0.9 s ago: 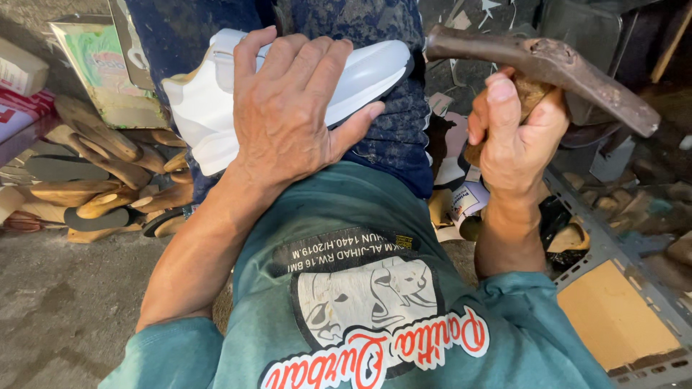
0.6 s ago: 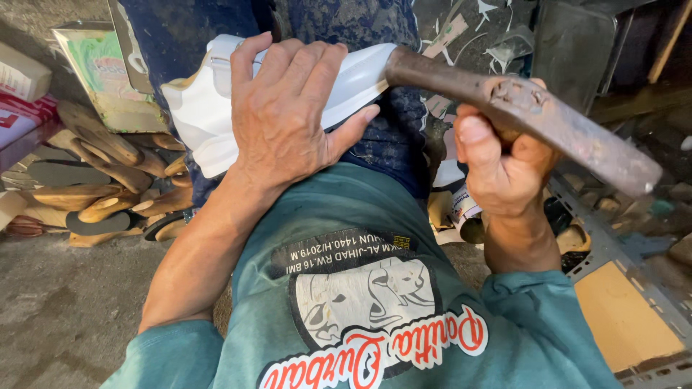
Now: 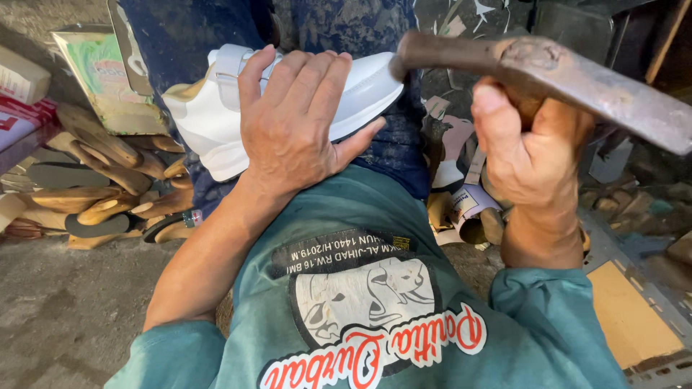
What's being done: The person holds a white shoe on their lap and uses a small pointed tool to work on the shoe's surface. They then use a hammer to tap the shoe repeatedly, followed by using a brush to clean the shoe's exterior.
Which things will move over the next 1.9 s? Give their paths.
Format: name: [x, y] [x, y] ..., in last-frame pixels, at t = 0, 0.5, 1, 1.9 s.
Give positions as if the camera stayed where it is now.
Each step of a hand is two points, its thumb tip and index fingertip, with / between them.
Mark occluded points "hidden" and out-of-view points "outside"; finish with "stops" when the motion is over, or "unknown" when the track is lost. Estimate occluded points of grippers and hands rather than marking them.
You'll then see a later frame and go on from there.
white sneaker: [281, 106] [281, 114] [274, 117] [347, 78]
metal cobbler's hammer with wooden handle: [532, 70] [482, 119] [417, 154] [499, 131]
left hand: [386, 126]/[346, 66] [377, 128]/[317, 50] [377, 134]/[304, 52] [438, 116]/[415, 60]
right hand: [472, 106]/[494, 76] [433, 142]/[438, 103] [402, 157]/[408, 145] [499, 139]/[481, 107]

